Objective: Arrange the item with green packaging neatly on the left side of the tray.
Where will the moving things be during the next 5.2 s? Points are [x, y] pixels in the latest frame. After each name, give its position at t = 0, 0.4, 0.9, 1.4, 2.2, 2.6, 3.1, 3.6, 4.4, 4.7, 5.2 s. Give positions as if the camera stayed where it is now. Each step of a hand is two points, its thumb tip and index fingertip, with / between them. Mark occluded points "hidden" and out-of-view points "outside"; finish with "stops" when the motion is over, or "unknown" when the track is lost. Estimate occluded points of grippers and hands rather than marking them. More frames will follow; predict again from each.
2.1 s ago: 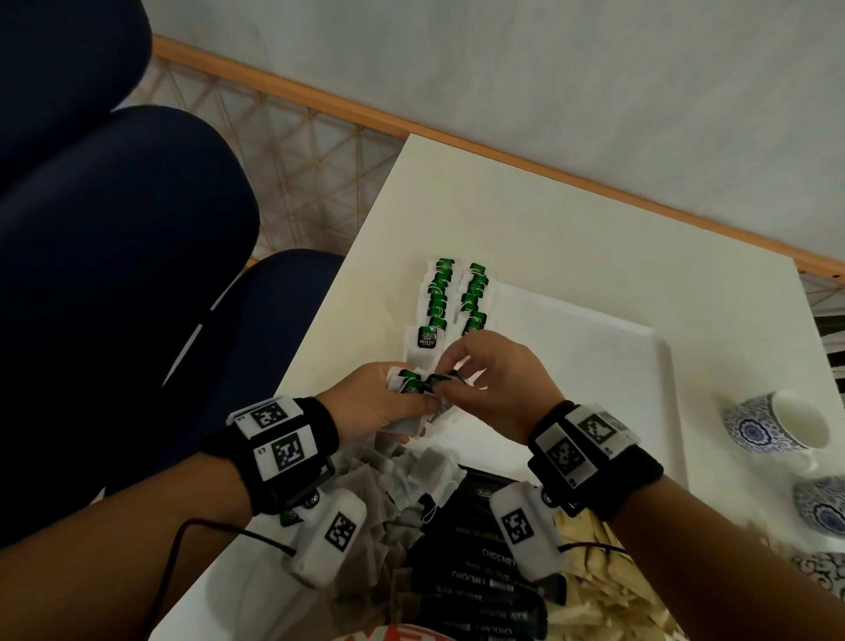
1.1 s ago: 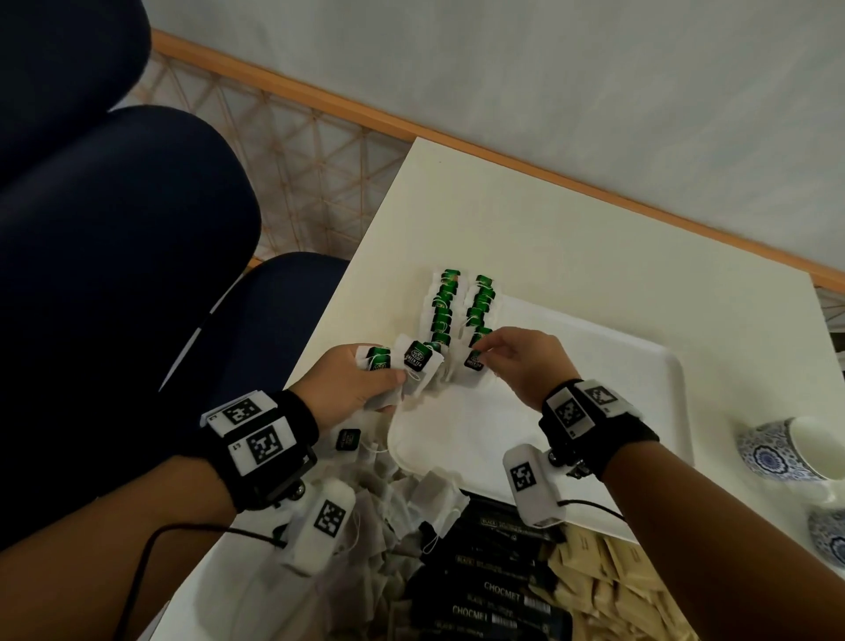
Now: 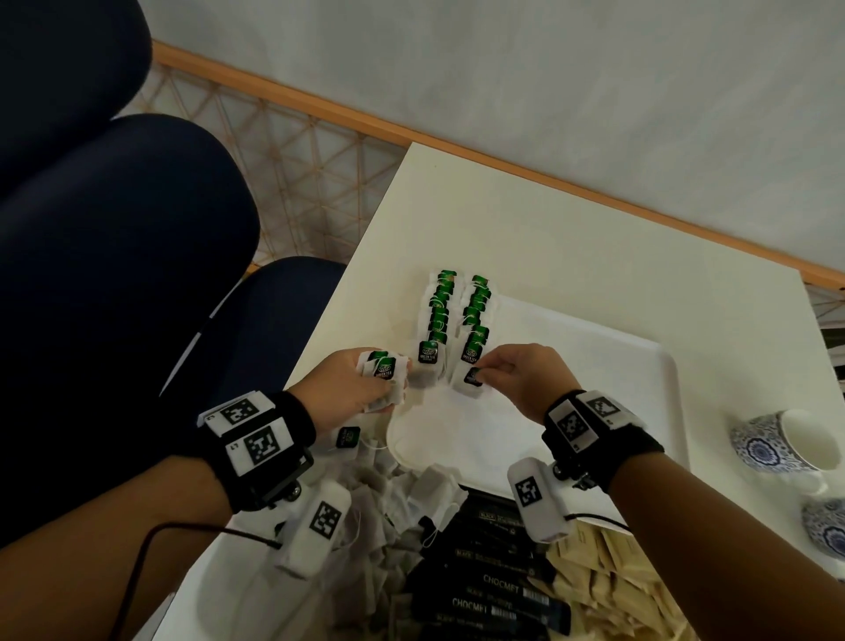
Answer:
green-tagged tea bag: [388, 377] [409, 376] [432, 385] [461, 380] stops
green-tagged tea bag: [371, 362] [384, 360] [403, 366] [397, 374] [424, 377] [425, 367] stops
green-tagged tea bag: hidden hidden hidden hidden hidden hidden [432, 496] [450, 458] [424, 423] [444, 428] [453, 435]
left hand: [389, 391]/[410, 373] [406, 382]/[423, 364] [427, 380]/[438, 362] [411, 372]/[428, 368] [410, 393]/[401, 329] [435, 400]/[402, 319] [428, 386]/[409, 330] [415, 387]/[424, 366] [408, 426]/[404, 420] [381, 462]/[383, 438] [299, 524]/[290, 481]
right hand: [479, 369]/[474, 371] [473, 356]/[470, 356] [436, 373]/[426, 358] [467, 367]/[462, 362] [434, 362]/[429, 364] [442, 355]/[442, 351] [411, 538]/[409, 465] [440, 465]/[421, 435] [436, 431]/[438, 419] [459, 409]/[441, 405] [467, 419]/[458, 419]

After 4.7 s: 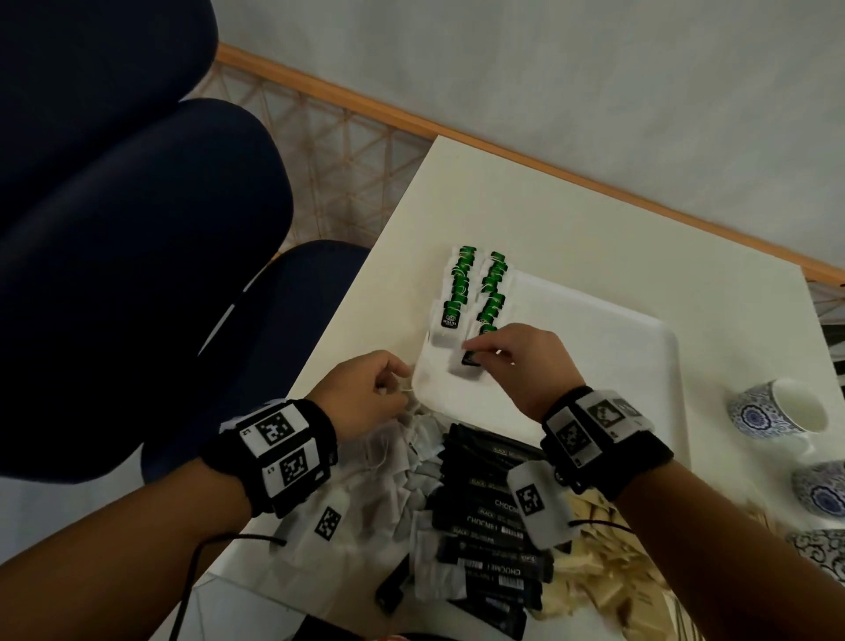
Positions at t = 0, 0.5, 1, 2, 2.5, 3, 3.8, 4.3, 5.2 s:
green-tagged tea bag: [466, 359] [473, 373] [443, 345] [461, 353] [481, 346] stops
green-tagged tea bag: hidden hidden hidden hidden [407, 440] [424, 421] [433, 410] [426, 395] [441, 398]
left hand: [408, 395]/[410, 375] [334, 447]/[325, 412] [337, 420]/[335, 420] [408, 460]/[428, 411] [411, 445]/[409, 433] [421, 435]/[413, 427] [411, 451]/[411, 423] [418, 421]/[432, 393] [442, 432]/[438, 416]
right hand: [479, 349]/[462, 347] [485, 364]/[476, 364] [456, 333]/[449, 331] [473, 338]/[466, 336] [469, 332]/[458, 323] [420, 434]/[421, 416] [448, 405]/[451, 405] [426, 412]/[432, 403] [447, 381]/[449, 384]

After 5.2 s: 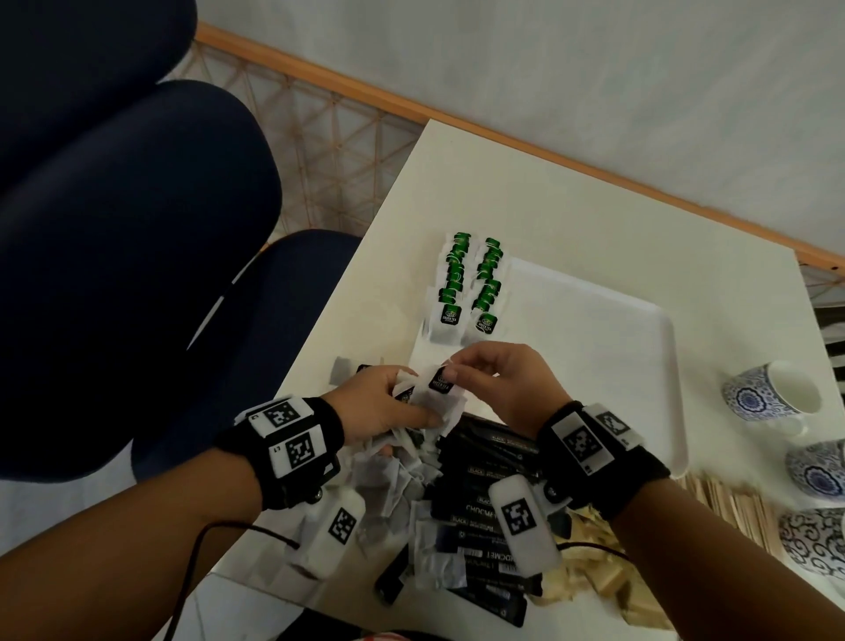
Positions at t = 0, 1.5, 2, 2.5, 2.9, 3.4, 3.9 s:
green-tagged tea bag: [438, 386] [471, 339] [479, 321] [479, 321] hidden hidden hidden
green-tagged tea bag: [407, 393] [422, 351] [419, 359] [426, 359] [432, 357] [437, 349] [439, 326]
green-tagged tea bag: hidden [385, 358] [383, 363] [389, 363] [397, 364] [389, 366] [404, 371]
left hand: [440, 421]/[435, 404] [407, 370]/[419, 344] [408, 373]/[417, 344] [413, 376]/[426, 346] [419, 377]/[429, 354] [398, 382]/[409, 374] [386, 369]/[405, 383]
right hand: [444, 369]/[446, 371] [479, 327]/[467, 325] [467, 365]/[455, 362] [447, 351]/[429, 352] [434, 348]/[425, 339] [438, 329]/[431, 331] [440, 309]/[423, 304]

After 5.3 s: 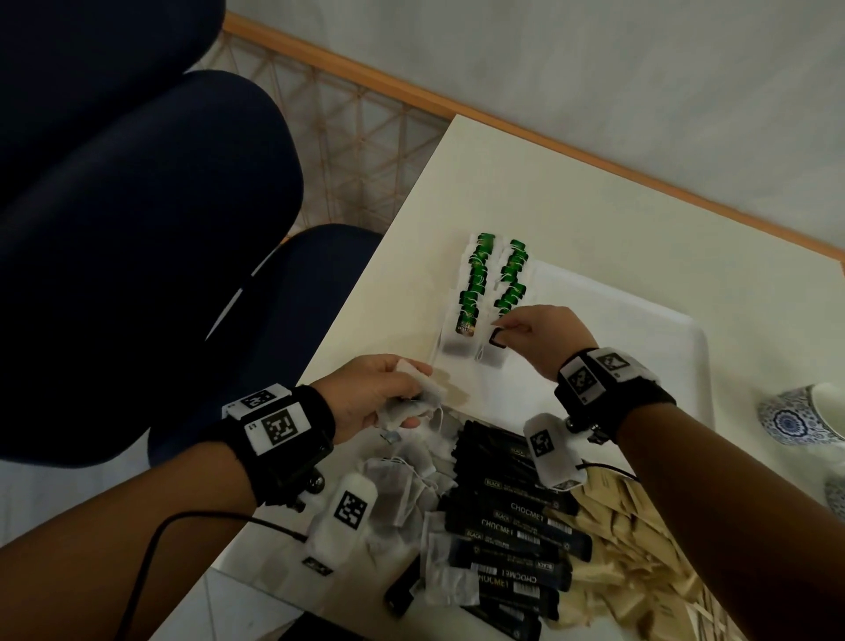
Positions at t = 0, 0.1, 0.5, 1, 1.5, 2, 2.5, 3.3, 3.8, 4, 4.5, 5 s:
green-tagged tea bag: [417, 386] [421, 385] [440, 375] [445, 374] [461, 364] [463, 376] [449, 371] [484, 342] [460, 341] [457, 338] stops
green-tagged tea bag: hidden hidden hidden hidden hidden hidden hidden [428, 374] [400, 351] [406, 357] [445, 359] [489, 361]
green-tagged tea bag: hidden hidden [414, 397] [420, 412] [406, 426] [403, 427] [386, 422] [384, 412] [361, 389] [367, 394] [405, 391] [417, 395]
left hand: [417, 389]/[432, 380] [418, 382]/[428, 382] [431, 369]/[437, 369] [431, 350]/[440, 382] [436, 370]/[449, 396] [451, 385]/[454, 380] [438, 385]/[443, 373] [418, 369]/[423, 373] [386, 347]/[399, 340] [393, 351]/[404, 343] [433, 353]/[437, 347] [405, 390]/[424, 368]
right hand: [497, 331]/[491, 325] [498, 331]/[492, 324] [477, 319]/[479, 321] [494, 362]/[465, 327] [474, 353]/[466, 352] [474, 359]/[463, 356] [457, 350]/[441, 334] [491, 327]/[488, 330] [475, 328]/[470, 331] [469, 324]/[466, 327] [444, 356]/[446, 351] [496, 354]/[491, 350]

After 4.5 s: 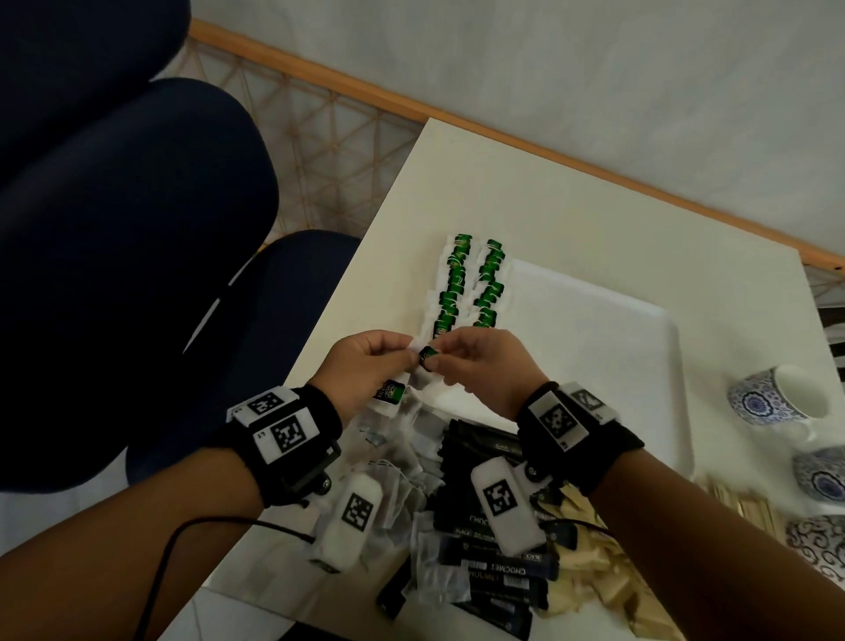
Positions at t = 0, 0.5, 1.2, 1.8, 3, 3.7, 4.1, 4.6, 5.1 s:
green-tagged tea bag: [426, 359] [471, 360] hidden hidden [475, 350] stops
green-tagged tea bag: [388, 394] [401, 396] [426, 376] [436, 360] [438, 353] stops
green-tagged tea bag: hidden hidden hidden hidden hidden [406, 436] [414, 401] [419, 411] [442, 406]
bunch of white tea bags: hidden [384, 494] [384, 494] [384, 494] [403, 504] [379, 458] [394, 436] [384, 441] [394, 450]
left hand: [415, 354]/[419, 348] [389, 392]/[406, 369] [420, 378]/[423, 356] [374, 372]/[384, 353] [411, 531]/[409, 467] [391, 457]/[368, 437] [421, 424]/[422, 398] [424, 409]/[409, 403] [428, 420]/[426, 415]
right hand: [426, 357]/[427, 352] [477, 352]/[472, 349] [432, 369]/[436, 367] [441, 350]/[435, 350] [435, 595]/[426, 536] [407, 444]/[418, 429] [419, 404]/[434, 376] [416, 420]/[410, 409] [445, 413]/[450, 411]

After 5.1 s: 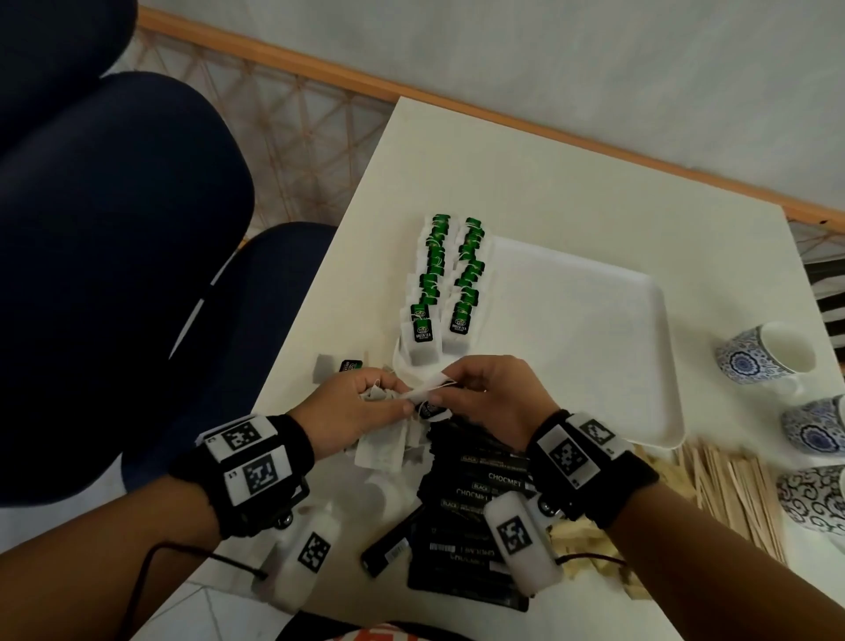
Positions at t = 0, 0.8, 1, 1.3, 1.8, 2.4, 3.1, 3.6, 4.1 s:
green-tagged tea bag: [426, 389] [463, 352] [461, 342] [462, 339] [462, 334] [462, 334] hidden hidden hidden
green-tagged tea bag: [429, 410] [417, 387] [402, 401] [403, 411] [403, 396] [418, 389] [448, 353] [418, 349] hidden
bunch of white tea bags: [382, 436] [387, 436] [370, 452] [369, 462] [364, 438] [381, 429] [393, 425] [370, 423] [378, 414]
left hand: [413, 404]/[411, 399] [398, 390]/[394, 391] [384, 403]/[381, 406] [388, 415]/[382, 412] [381, 396]/[382, 390] [399, 387]/[398, 383] [411, 387]/[418, 383] [371, 402]/[396, 387] [378, 378]/[401, 382]
right hand: [429, 395]/[433, 393] [474, 334]/[455, 335] [474, 324]/[458, 321] [459, 347]/[444, 350] [432, 371]/[403, 374] [469, 372]/[436, 380] [450, 336]/[436, 337] [412, 328]/[396, 334] [382, 410]/[383, 383]

